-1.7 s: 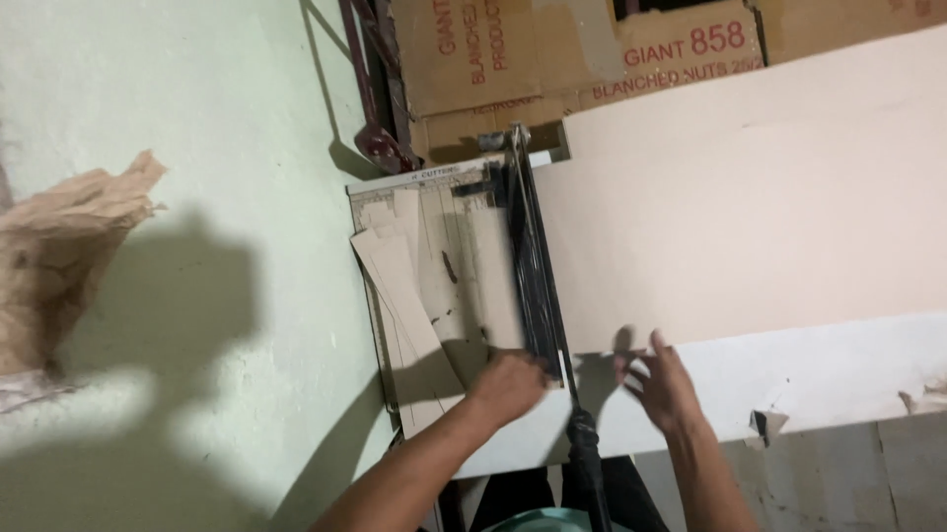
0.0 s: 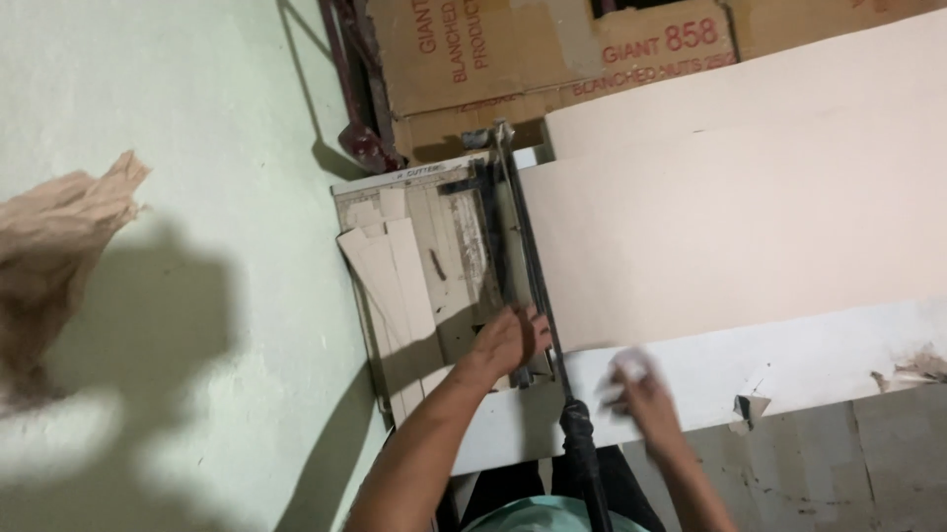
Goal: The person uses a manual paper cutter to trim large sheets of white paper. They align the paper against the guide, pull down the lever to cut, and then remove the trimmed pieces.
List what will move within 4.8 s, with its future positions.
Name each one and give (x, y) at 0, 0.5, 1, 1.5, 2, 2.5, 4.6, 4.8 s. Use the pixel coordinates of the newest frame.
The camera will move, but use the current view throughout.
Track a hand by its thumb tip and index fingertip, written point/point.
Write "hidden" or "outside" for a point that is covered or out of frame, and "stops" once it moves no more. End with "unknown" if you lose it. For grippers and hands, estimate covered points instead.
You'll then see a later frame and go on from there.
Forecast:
large cream paper sheet: (747, 233) (727, 263) (711, 240) (725, 245) (761, 223) stops
cream paper strip: (518, 266) (418, 311) (416, 312) (416, 312) (416, 312) hidden hidden hidden
cream paper strip: hidden hidden hidden hidden (521, 250) (462, 285) hidden hidden
cream paper strip: hidden hidden hidden hidden hidden hidden (477, 284) (411, 305)
left hand: (516, 311)/(522, 318) (463, 343)/(461, 334) (521, 329)/(508, 265) (518, 332)/(509, 260) (533, 307)/(519, 271) (491, 377)/(508, 364) (505, 377)/(508, 376) (458, 370)/(455, 366)
right hand: (621, 366)/(618, 363) (613, 357)/(607, 365) (600, 332)/(591, 353) (545, 448)/(567, 388) (567, 451)/(586, 381) (629, 350)/(621, 349) (635, 320)/(638, 331) (654, 314)/(660, 323)

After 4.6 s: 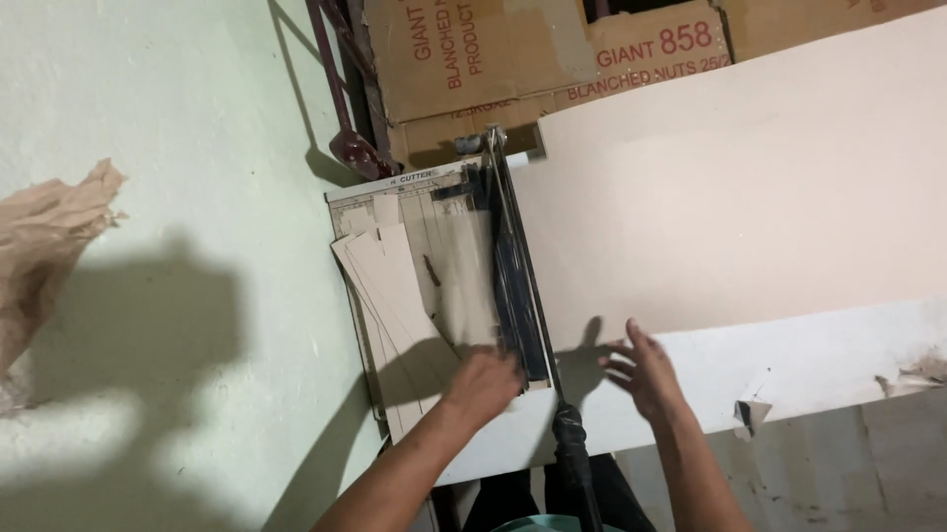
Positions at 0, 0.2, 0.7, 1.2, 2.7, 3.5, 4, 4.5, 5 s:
paper cutter lever with black handle: (547, 347) (547, 347) (547, 347) (547, 347) (547, 347) (533, 308) (548, 341) stops
large cream paper sheet: (743, 236) (743, 236) (740, 179) (739, 186) (724, 232) (720, 214) (783, 225) (783, 225) (773, 192)
cream paper strip: (473, 288) (407, 310) (405, 309) (405, 309) (405, 309) (405, 309) (405, 309) hidden hidden
cream paper strip: hidden hidden hidden hidden hidden hidden (513, 271) (402, 318) (402, 315)
left hand: (503, 381)/(507, 381) (455, 375)/(452, 371) (497, 341)/(498, 326) (484, 353)/(494, 338) (517, 334)/(503, 267) (514, 331)/(502, 263) (533, 327)/(532, 332) (453, 371)/(453, 364) (470, 387)/(473, 366)
right hand: (631, 323)/(635, 334) (651, 316)/(658, 325) (689, 261)/(691, 280) (746, 282)/(749, 292) (617, 332)/(611, 342) (546, 430)/(562, 382) (614, 356)/(607, 362) (655, 325)/(661, 324) (690, 267)/(696, 283)

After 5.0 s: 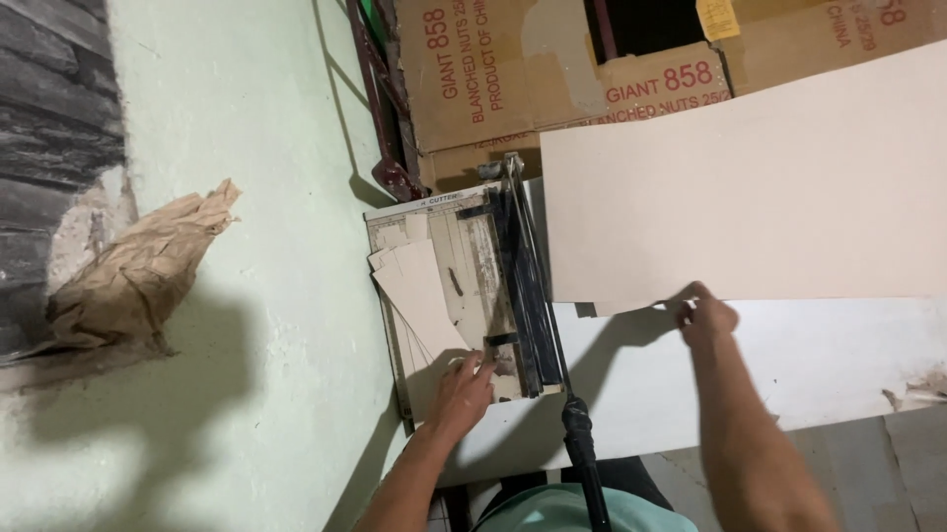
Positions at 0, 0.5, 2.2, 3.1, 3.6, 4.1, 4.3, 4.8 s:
paper cutter lever with black handle: (558, 347) (558, 347) (558, 347) (558, 347) (555, 327) (564, 343) stops
large cream paper sheet: (752, 211) (741, 287) (740, 251) (703, 250) (713, 247) (728, 249) (724, 285) (689, 254)
cream paper strip: hidden hidden (476, 315) (431, 317) (431, 317) hidden hidden hidden
cream paper strip: hidden hidden hidden hidden hidden (476, 312) (438, 313) (436, 313)
left hand: (490, 384)/(493, 366) (502, 371)/(504, 351) (518, 398)/(518, 384) (532, 337)/(517, 283) (538, 346)/(528, 283) (523, 396)/(526, 392) (458, 374)/(487, 350) (542, 340)/(528, 285)
right hand: (694, 283)/(702, 300) (685, 372)/(700, 378) (663, 335)/(664, 348) (606, 358)/(608, 371) (560, 433)/(573, 393) (659, 327)/(654, 340) (649, 372)/(645, 377) (618, 343)/(611, 352)

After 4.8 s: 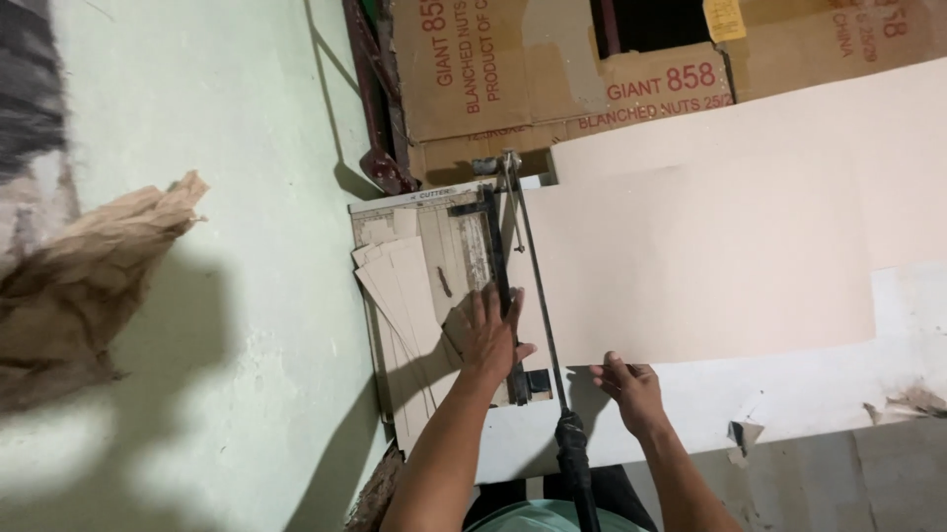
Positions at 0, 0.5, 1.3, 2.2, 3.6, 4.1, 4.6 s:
large cream paper sheet: (690, 266) (692, 257) (710, 262) (708, 296) (669, 264) (683, 265) (694, 259)
cream paper strip: hidden hidden (524, 287) (418, 316) hidden hidden hidden
left hand: (533, 348)/(520, 291) (523, 354)/(517, 291) (527, 368)/(537, 351) (483, 360)/(495, 339) (521, 345)/(512, 285) (524, 351)/(523, 287) (486, 398)/(485, 406)
right hand: (610, 353)/(602, 362) (546, 441)/(568, 418) (612, 391)/(588, 408) (642, 388)/(645, 390) (587, 376)/(593, 376) (549, 457)/(569, 401) (639, 345)/(643, 358)

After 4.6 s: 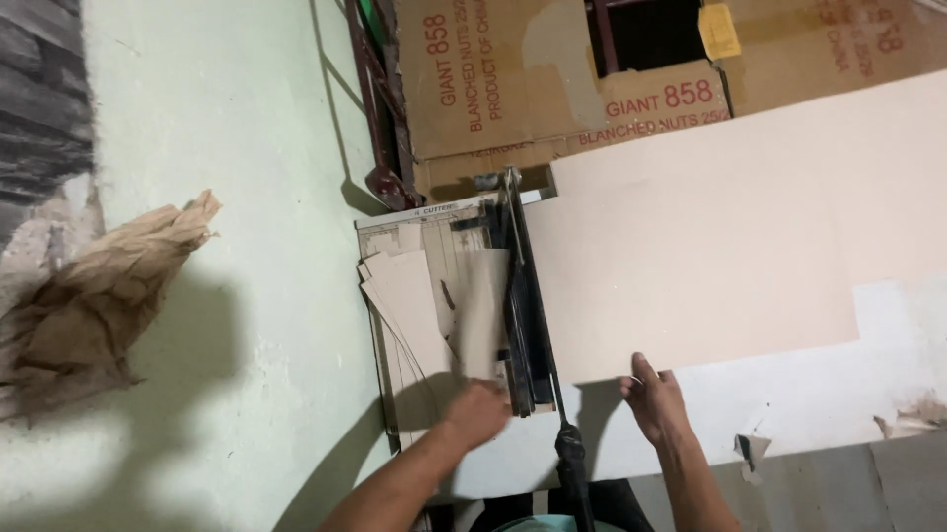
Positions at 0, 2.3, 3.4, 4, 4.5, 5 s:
paper cutter lever with black handle: (553, 371) (553, 371) (553, 371) (553, 371) (547, 345) (553, 370)
large cream paper sheet: (690, 275) (801, 348) (668, 285) (649, 282) (657, 280) (670, 290)
left hand: (489, 415)/(488, 423) (443, 386)/(455, 366) (508, 354)/(507, 318) (520, 355)/(514, 293) (522, 357)/(517, 292) (515, 416)/(523, 412)
right hand: (639, 361)/(644, 374) (861, 196)/(879, 153) (587, 373)/(590, 377) (579, 388)/(578, 407) (555, 466)/(569, 415) (653, 372)/(658, 381)

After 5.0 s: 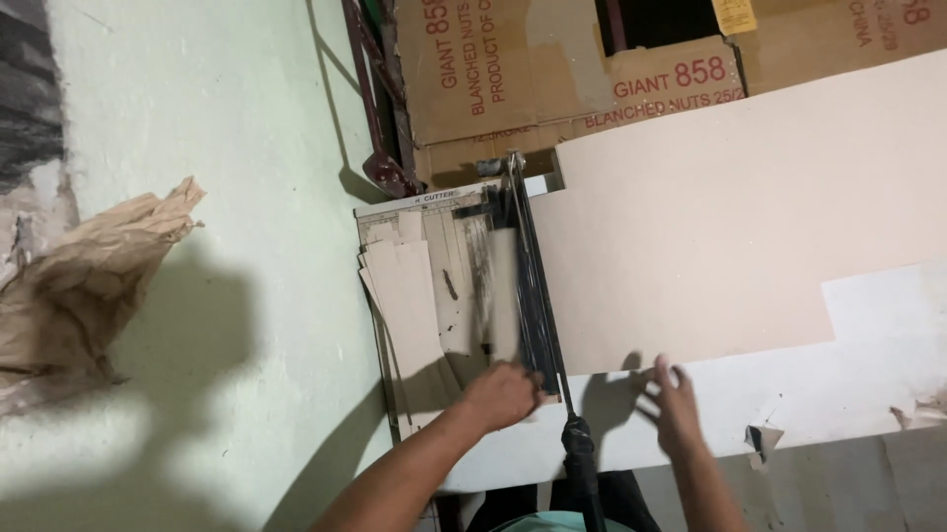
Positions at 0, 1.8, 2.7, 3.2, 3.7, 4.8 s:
paper cutter lever with black handle: (558, 358) (558, 358) (558, 358) (556, 335) (557, 349) (557, 349)
large cream paper sheet: (681, 269) (663, 265) (638, 266) (648, 272) (652, 271) (626, 267)
cream paper strip: hidden (502, 305) (431, 315) (431, 315) (431, 315) hidden
cream paper strip: hidden hidden hidden hidden (476, 304) (416, 324)
left hand: (519, 399)/(527, 395) (510, 401)/(506, 408) (535, 348)/(519, 286) (533, 347)/(528, 287) (508, 394)/(513, 380) (524, 345)/(521, 284)
right hand: (661, 355)/(666, 364) (665, 347)/(658, 365) (607, 374)/(609, 384) (562, 460)/(577, 397) (660, 355)/(645, 364) (608, 368)/(608, 381)

